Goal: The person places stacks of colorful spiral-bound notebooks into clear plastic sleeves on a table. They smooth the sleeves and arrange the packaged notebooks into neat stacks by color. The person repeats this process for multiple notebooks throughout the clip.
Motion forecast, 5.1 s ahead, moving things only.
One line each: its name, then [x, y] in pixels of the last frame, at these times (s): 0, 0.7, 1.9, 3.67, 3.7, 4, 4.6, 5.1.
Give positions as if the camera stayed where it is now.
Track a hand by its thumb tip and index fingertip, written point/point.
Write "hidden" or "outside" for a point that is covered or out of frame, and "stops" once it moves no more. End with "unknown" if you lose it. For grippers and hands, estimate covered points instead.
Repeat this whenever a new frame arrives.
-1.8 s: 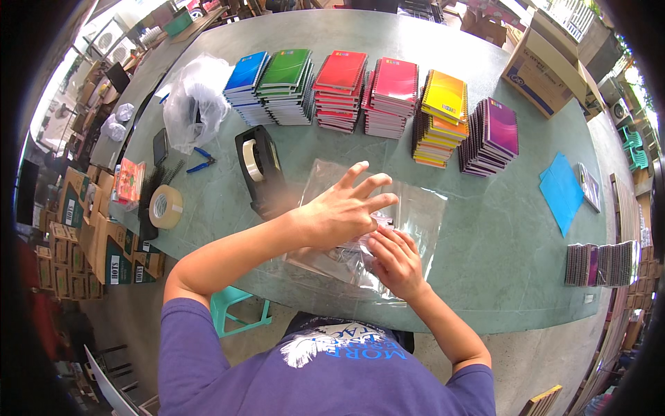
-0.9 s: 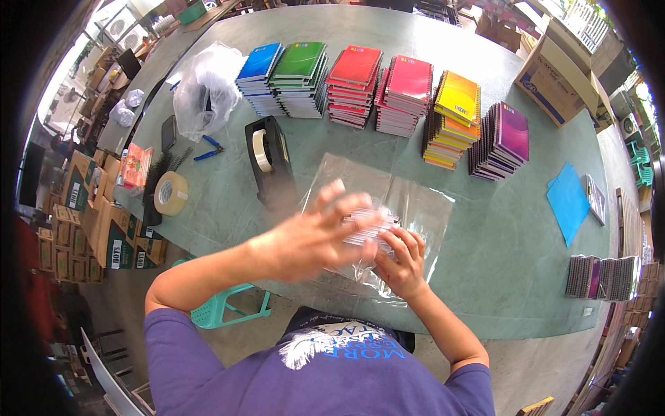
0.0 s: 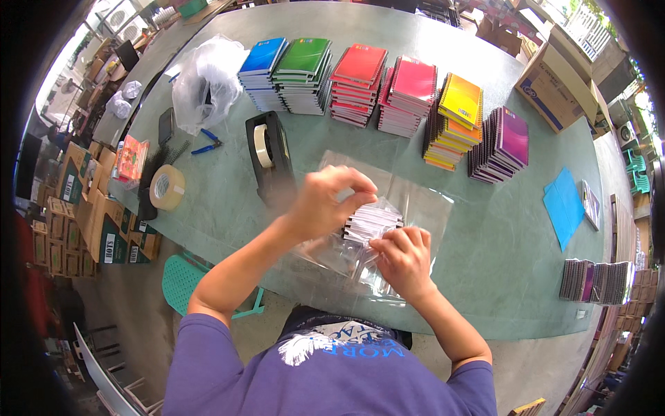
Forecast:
left hand: [368, 215]/[373, 190] [371, 223]/[373, 211] [267, 208]/[264, 214] [364, 253]/[395, 220] [363, 245]/[398, 213] [343, 281]/[366, 275] [371, 230]/[367, 227] [354, 245]/[361, 229]
right hand: [374, 251]/[375, 246] [383, 228]/[385, 216] [376, 242]/[369, 219] [385, 257]/[399, 240] [384, 256]/[397, 238] [385, 253]/[381, 232] [383, 255]/[377, 236] [383, 255]/[375, 241]

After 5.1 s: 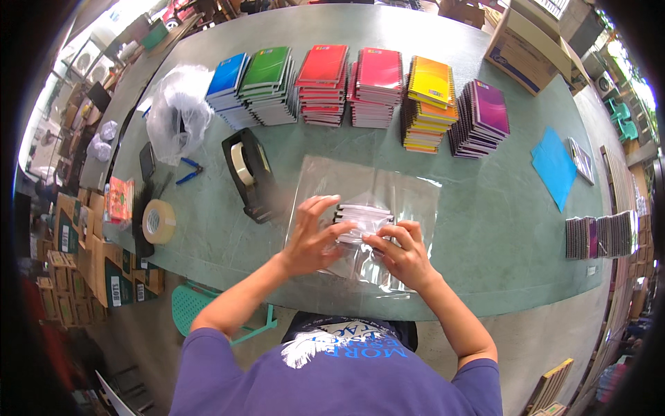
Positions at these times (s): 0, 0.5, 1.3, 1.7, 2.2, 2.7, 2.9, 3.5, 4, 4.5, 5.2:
plastic-wrapped notebook bundle: [363, 225] [355, 221] [351, 235] [343, 237] [340, 244] [350, 238] [345, 236] [507, 276] [601, 239] [604, 242] [605, 234]
left hand: [350, 246]/[354, 230] [365, 237]/[352, 187] [351, 253]/[358, 239] [271, 201]/[259, 192] [259, 234]/[258, 236] [359, 241]/[349, 248] [348, 251]/[332, 244] [456, 341]/[479, 335] [467, 302]/[476, 295] [415, 273]/[422, 264] [233, 85]/[223, 88]
right hand: [381, 251]/[370, 238] [370, 241]/[379, 222] [379, 234]/[368, 211] [371, 243]/[356, 221] [371, 241]/[353, 221] [366, 254]/[356, 218] [359, 232]/[363, 192] [468, 285]/[507, 256] [581, 244]/[599, 238] [595, 249]/[602, 243] [353, 126]/[353, 104]

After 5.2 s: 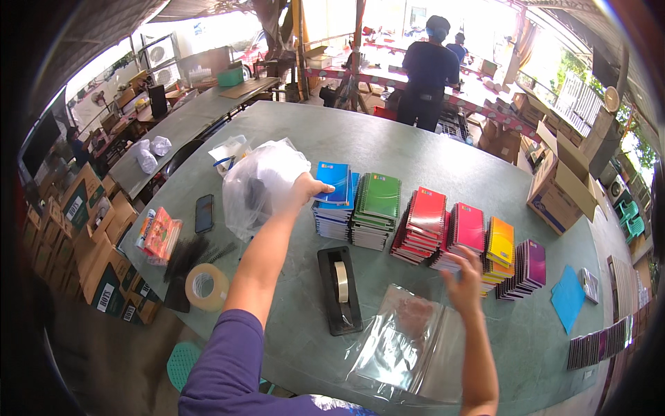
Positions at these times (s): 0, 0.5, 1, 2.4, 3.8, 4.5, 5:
stack of assorted spiral notebooks with blue cover: [332, 183] [416, 264] [409, 309] [430, 332] [501, 363] [496, 352] [492, 348]
left hand: [331, 189]/[316, 185] [398, 223]/[396, 201] [403, 265]/[419, 262] [465, 243]/[469, 235] [500, 344]/[506, 350] [503, 318]/[511, 320] [461, 388]/[478, 381]
right hand: [442, 274]/[448, 256] [426, 264]/[419, 262] [422, 304]/[406, 300] [444, 327]/[434, 320] [522, 354]/[496, 346] [508, 350]/[496, 340] [505, 344]/[483, 336]

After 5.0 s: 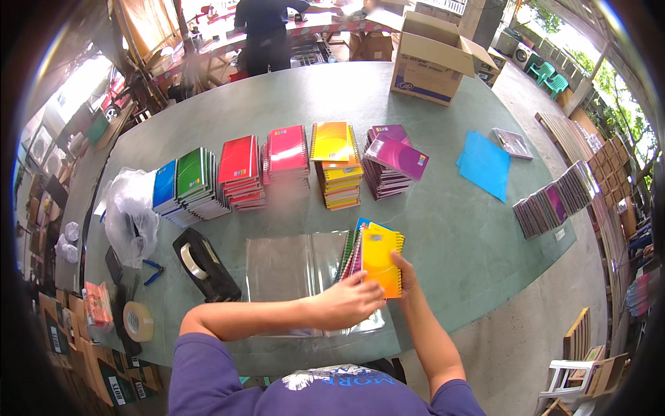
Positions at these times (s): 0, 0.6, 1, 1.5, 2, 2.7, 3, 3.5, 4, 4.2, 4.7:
stack of assorted spiral notebooks with blue cover: [374, 260] [308, 285] [308, 294] [319, 292] [313, 281] stops
left hand: [364, 316]/[380, 301] [316, 305]/[288, 267] [315, 311]/[292, 278] [320, 313]/[302, 279] [317, 302]/[317, 285] [311, 294]/[295, 284] [362, 331]/[357, 328] [368, 321]/[363, 318] [308, 259]/[294, 248] [311, 261]/[301, 251] [317, 245]/[320, 235]
right hand: [398, 248]/[370, 248] [297, 307]/[318, 260] [301, 318]/[322, 271] [313, 314]/[327, 275] [318, 279]/[341, 285] [316, 279]/[341, 283] [369, 255]/[365, 269] [382, 286]/[377, 303] [315, 302]/[325, 304] [312, 303]/[320, 303] [315, 311]/[311, 282]

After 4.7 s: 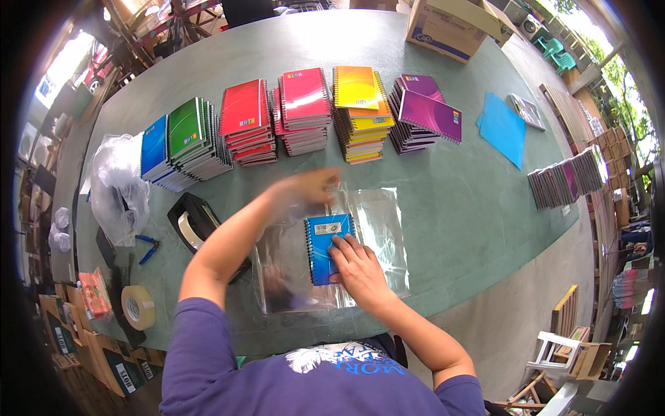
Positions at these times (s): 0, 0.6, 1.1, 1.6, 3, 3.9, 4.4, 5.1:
clear plastic wrapping sheet: [330, 248] [319, 253] [331, 248] [333, 249] [338, 251] [332, 261] [330, 259] [327, 259]
left hand: [331, 202]/[334, 191] [294, 263]/[294, 266] [342, 263]/[333, 262] [320, 304]/[316, 294] [351, 234]/[326, 225] [336, 277]/[310, 233] [304, 270]/[308, 264] [336, 273]/[308, 233]
right hand: [335, 278]/[331, 247] [332, 279]/[328, 236] [340, 276]/[336, 216] [338, 274]/[335, 245] [340, 258]/[336, 206] [339, 289]/[349, 233] [350, 276]/[336, 269] [343, 290]/[339, 267]

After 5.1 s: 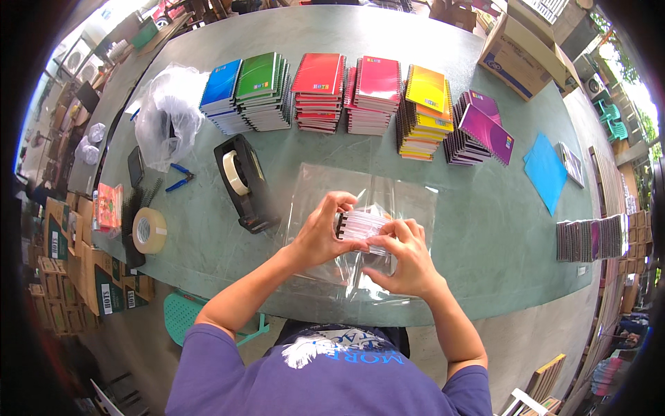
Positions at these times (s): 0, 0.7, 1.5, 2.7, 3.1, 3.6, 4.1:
stack of assorted spiral notebooks with blue cover: [364, 230] [362, 236] [361, 238] [357, 228] [364, 244] [359, 233] [366, 239]
clear plastic wrapping sheet: [364, 232] [362, 236] [360, 241] [348, 229] [364, 244] [359, 235] [366, 239]
left hand: [367, 248]/[355, 202] [345, 262]/[357, 249] [245, 239]/[244, 241] [364, 262]/[356, 228] [348, 228]/[344, 199] [331, 298]/[360, 292] [356, 240]/[360, 239]
right hand: [368, 266]/[371, 244] [367, 263]/[368, 251] [365, 249]/[362, 234] [396, 252]/[397, 196] [409, 226]/[391, 204] [376, 261]/[368, 240] [374, 260]/[364, 244]

